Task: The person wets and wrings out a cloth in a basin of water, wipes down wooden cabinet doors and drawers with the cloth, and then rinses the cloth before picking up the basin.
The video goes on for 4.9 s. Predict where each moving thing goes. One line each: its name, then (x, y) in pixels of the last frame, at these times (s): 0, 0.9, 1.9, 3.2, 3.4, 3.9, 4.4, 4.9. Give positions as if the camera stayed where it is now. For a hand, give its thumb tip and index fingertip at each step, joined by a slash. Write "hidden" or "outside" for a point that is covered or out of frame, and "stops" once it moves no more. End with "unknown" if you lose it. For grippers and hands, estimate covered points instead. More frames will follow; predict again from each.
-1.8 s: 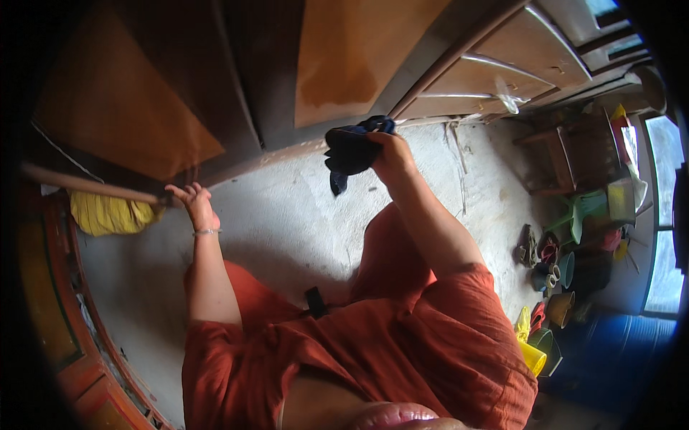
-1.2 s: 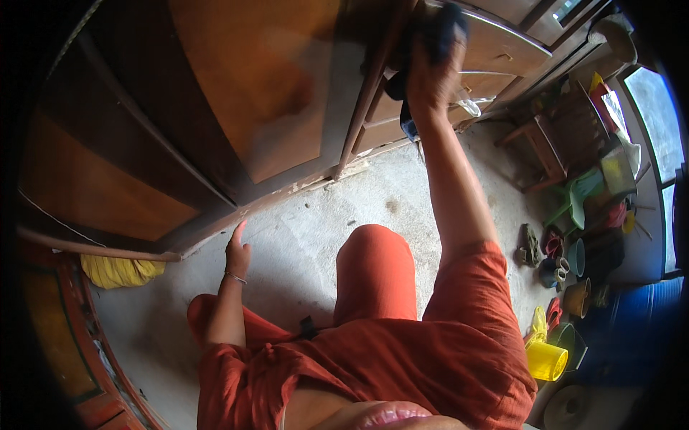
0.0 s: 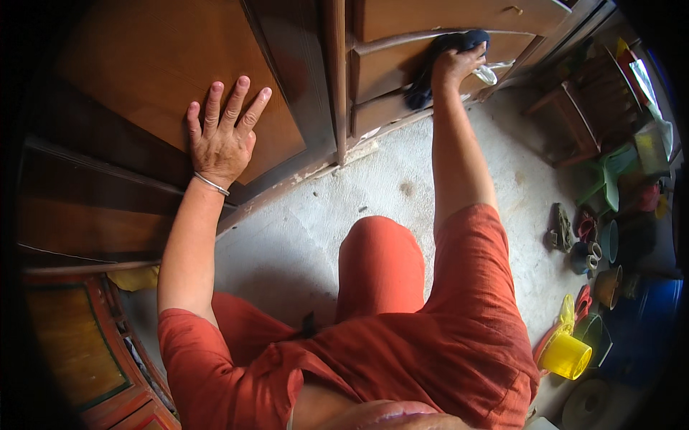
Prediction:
dark blue cloth: (450, 52) (421, 92) outside outside outside (535, 2) (518, 16) (507, 21)
left hand: (241, 123)/(269, 90) (264, 122)/(285, 89) (235, 132)/(253, 98) outside outside outside outside outside
right hand: (452, 49)/(479, 41) (438, 78)/(440, 66) outside outside outside outside (521, 14)/(532, 4) (493, 24)/(505, 10)

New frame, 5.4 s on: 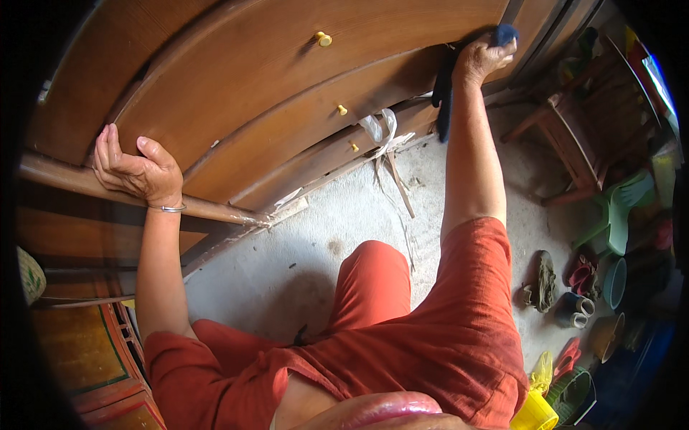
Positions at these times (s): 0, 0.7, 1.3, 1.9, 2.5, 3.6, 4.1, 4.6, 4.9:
dark blue cloth: (479, 48) (388, 74) (371, 101) (354, 89) (330, 138) (348, 176) (404, 123) (386, 147) (324, 177)
left hand: (139, 132)/(114, 122) (142, 134)/(115, 122) (141, 133)/(115, 123) (150, 125)/(123, 117) (155, 119)/(126, 113) (152, 123)/(121, 115) (139, 126)/(108, 123) (153, 119)/(116, 121) (138, 121)/(110, 115)
right hand: (474, 31)/(489, 20) (383, 84)/(388, 60) (358, 122)/(364, 94) (329, 104)/(361, 78) (325, 136)/(354, 118) (372, 147)/(376, 139) (414, 112)/(424, 105) (397, 125)/(403, 127) (321, 159)/(331, 143)

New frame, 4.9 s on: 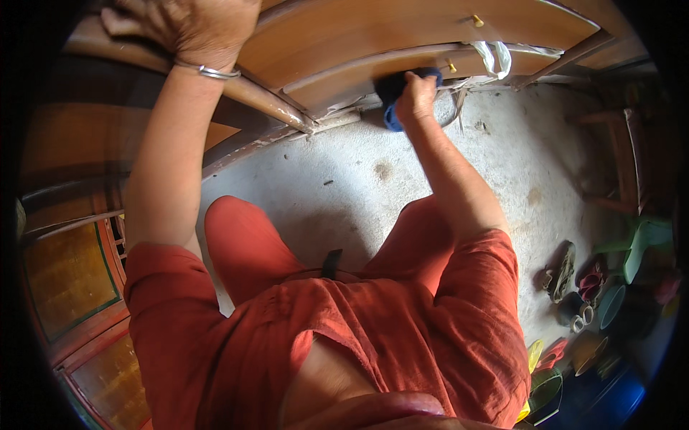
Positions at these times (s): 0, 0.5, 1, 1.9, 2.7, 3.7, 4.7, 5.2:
dark blue cloth: (401, 91) (315, 112) (325, 113) (325, 84) (469, 72) (552, 24) (358, 59) (325, 118)
right hand: (404, 70)/(417, 57) (325, 104)/(341, 74) (285, 122)/(293, 96) (297, 104)/(282, 72) (477, 72)/(479, 52) (551, 19)/(574, 17) (375, 49)/(375, 21) (320, 141)/(321, 99)

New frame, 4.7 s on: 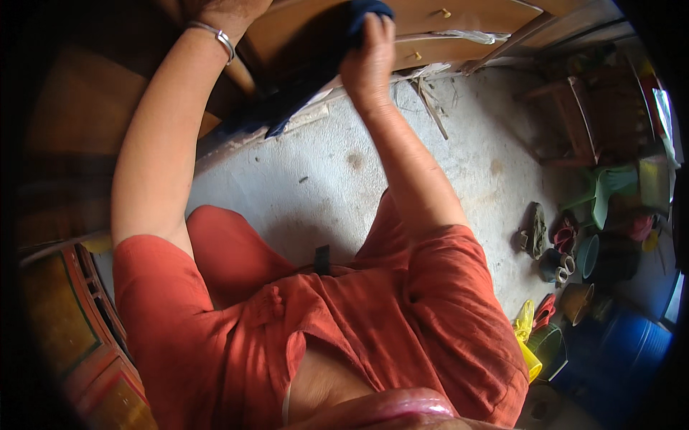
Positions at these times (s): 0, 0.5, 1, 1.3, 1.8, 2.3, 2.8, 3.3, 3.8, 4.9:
dark blue cloth: (342, 43) (331, 85) (296, 115) (359, 97) (358, 100) (307, 63) (284, 95) (253, 104) (306, 114) hidden
right hand: (357, 35)/(361, 10) (326, 107)/(327, 68) (289, 159)/(304, 103) (365, 79)/(364, 65) (369, 90)/(365, 76) (301, 82)/(313, 46) (278, 116)/(286, 84) (258, 122)/(246, 106) (307, 121)/(308, 100) (364, 143)/(359, 128)

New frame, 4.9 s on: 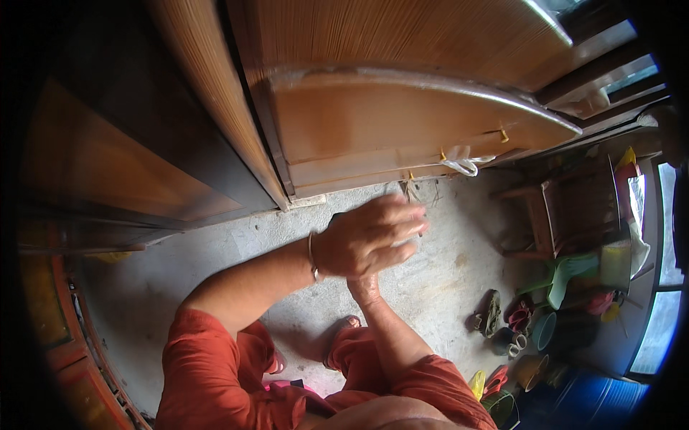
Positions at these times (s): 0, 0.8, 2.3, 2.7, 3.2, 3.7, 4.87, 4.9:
left hand: (399, 256)/(405, 245) (176, 393)/(173, 383) (164, 400)/(163, 387) (183, 407)/(182, 396) (191, 402)/(187, 388) (181, 401)/(173, 383) outside/(233, 422) outside/(232, 422)
right hand: (357, 247)/(355, 234) (484, 12)/(550, 23) unknown

